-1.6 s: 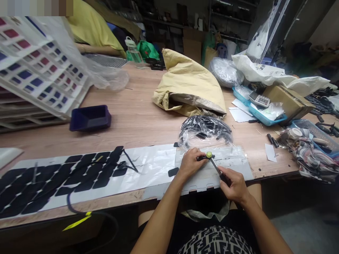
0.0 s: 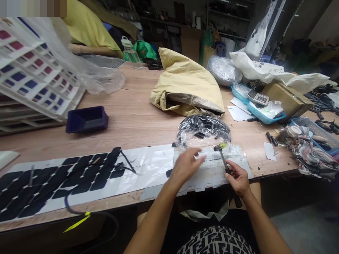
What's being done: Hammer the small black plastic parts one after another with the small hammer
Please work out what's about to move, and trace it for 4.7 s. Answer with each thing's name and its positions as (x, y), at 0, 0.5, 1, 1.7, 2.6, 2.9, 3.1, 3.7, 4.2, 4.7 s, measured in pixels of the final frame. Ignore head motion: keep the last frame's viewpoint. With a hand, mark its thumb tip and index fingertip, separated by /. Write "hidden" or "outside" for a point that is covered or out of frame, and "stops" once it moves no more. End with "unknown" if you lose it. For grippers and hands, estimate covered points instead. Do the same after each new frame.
small black plastic part: hidden (182, 142) (208, 156) (205, 158) (207, 161) (212, 210) hidden hidden hidden hidden
small black plastic part: hidden hidden hidden hidden hidden hidden hidden (196, 133) (198, 136) (204, 157)
left hand: (205, 157)/(205, 155) (187, 142)/(182, 138) (206, 158)/(210, 149) (206, 160)/(207, 157) (208, 166)/(207, 163) (211, 214)/(212, 211) (208, 211)/(209, 205) (199, 133)/(198, 134) (199, 141)/(196, 139) (205, 159)/(204, 156)
right hand: (226, 174)/(224, 160) (226, 175)/(225, 160) (227, 175)/(225, 161) (223, 181)/(219, 165) (229, 169)/(228, 157) (228, 170)/(227, 157) (227, 171)/(226, 158) (228, 172)/(226, 158) stops

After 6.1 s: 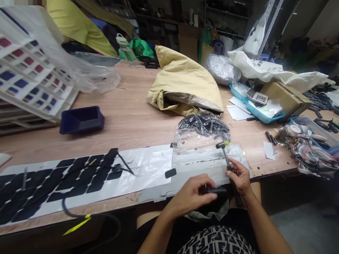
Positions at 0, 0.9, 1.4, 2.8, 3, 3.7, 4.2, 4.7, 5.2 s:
small hammer with yellow tip and black handle: (229, 169) (227, 170) (227, 170) (222, 173) (228, 168) (229, 168) (231, 166) (230, 166) (229, 168)
small black plastic part: hidden hidden (204, 141) (205, 158) (204, 157) hidden hidden hidden hidden
small black plastic part: hidden hidden hidden hidden hidden hidden hidden (213, 140) (205, 154)
left hand: (214, 193)/(214, 190) (200, 141)/(201, 142) (204, 144)/(203, 142) (205, 159)/(205, 157) (206, 159)/(205, 157) (208, 209)/(210, 203) (213, 141)/(212, 141) (213, 142)/(211, 142) (206, 156)/(206, 153)
right hand: (227, 171)/(227, 159) (225, 174)/(224, 161) (226, 175)/(225, 161) (223, 179)/(220, 165) (227, 173)/(226, 159) (227, 172)/(227, 159) (229, 167)/(231, 156) (228, 168)/(230, 156) (227, 170)/(227, 158)

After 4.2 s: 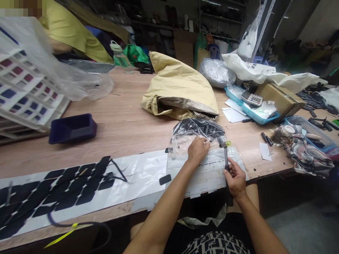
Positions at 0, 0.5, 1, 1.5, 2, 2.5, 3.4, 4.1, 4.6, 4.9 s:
small hammer with yellow tip and black handle: (227, 168) (226, 168) (225, 170) (212, 175) (217, 174) (223, 170) (221, 170) (221, 171) (217, 176) (210, 179)
small black plastic part: hidden (209, 142) (201, 157) (200, 157) (200, 157) (211, 195) hidden hidden hidden hidden
small black plastic part: hidden hidden hidden hidden hidden hidden hidden (203, 152) (199, 160) (199, 159)
left hand: (209, 143)/(208, 143) (208, 145)/(207, 145) (202, 159)/(202, 156) (201, 159)/(202, 157) (201, 159)/(201, 156) (212, 198)/(214, 195) (195, 143)/(196, 140) (202, 154)/(200, 153) (201, 163)/(201, 159) (201, 162)/(201, 161)
right hand: (225, 170)/(227, 158) (224, 171)/(226, 158) (223, 173)/(223, 160) (213, 181)/(208, 168) (217, 178)/(215, 164) (220, 173)/(220, 161) (219, 175)/(219, 162) (220, 176)/(219, 162) (217, 182)/(214, 168) (213, 185)/(207, 170)

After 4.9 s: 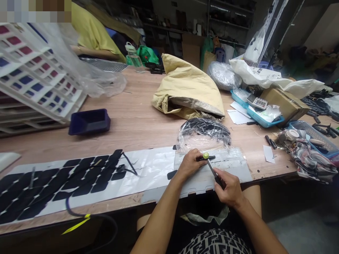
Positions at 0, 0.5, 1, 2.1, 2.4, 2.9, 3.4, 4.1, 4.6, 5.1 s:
small hammer with yellow tip and black handle: (216, 176) (221, 175) (228, 168) (226, 168) (226, 168) (226, 168) (228, 169) (221, 174) (220, 174) (230, 169)
small black plastic part: (205, 158) (205, 159) (218, 208) hidden hidden hidden hidden hidden hidden hidden
small black plastic part: hidden hidden hidden (190, 133) (188, 133) (191, 143) (211, 160) (205, 159) (205, 159) (209, 160)
left hand: (206, 161)/(206, 160) (206, 161)/(207, 158) (218, 208)/(218, 206) (190, 140)/(186, 132) (192, 136)/(188, 131) (193, 148)/(192, 142) (209, 162)/(213, 156) (206, 162)/(207, 151) (207, 161)/(208, 153) (208, 161)/(209, 159)
right hand: (218, 183)/(213, 168) (222, 180)/(218, 166) (226, 170)/(226, 159) (225, 173)/(224, 159) (225, 173)/(224, 159) (225, 173)/(224, 160) (227, 173)/(226, 160) (222, 180)/(218, 166) (222, 182)/(218, 167) (228, 171)/(228, 159)

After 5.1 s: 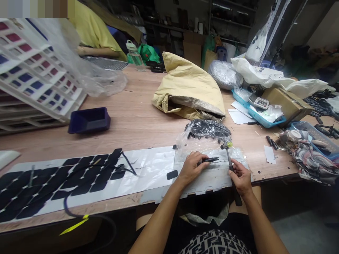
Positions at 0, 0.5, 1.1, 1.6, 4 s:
small black plastic part: (209, 160) (213, 209) hidden hidden hidden
left hand: (208, 161)/(209, 159) (211, 211)/(212, 209) (219, 148)/(220, 148) (219, 144)/(216, 145) unknown

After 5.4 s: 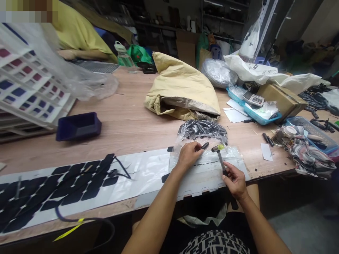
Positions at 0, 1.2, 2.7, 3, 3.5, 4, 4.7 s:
small hammer with yellow tip and black handle: (224, 171) (216, 174) (226, 169) (232, 168) (230, 168) (230, 168) (218, 173)
small black plastic part: (204, 147) (202, 156) hidden hidden hidden hidden hidden
small black plastic part: hidden hidden hidden hidden (221, 138) (210, 144) (203, 155)
left hand: (202, 150)/(202, 148) (204, 159)/(204, 155) (209, 221)/(212, 212) (214, 160)/(216, 160) (222, 142)/(221, 139) (210, 148)/(210, 146) (203, 157)/(204, 154)
right hand: (223, 176)/(222, 162) (218, 179)/(213, 165) (226, 172)/(226, 160) (230, 170)/(232, 158) (229, 171)/(230, 159) (228, 171)/(230, 159) (218, 178)/(215, 163)

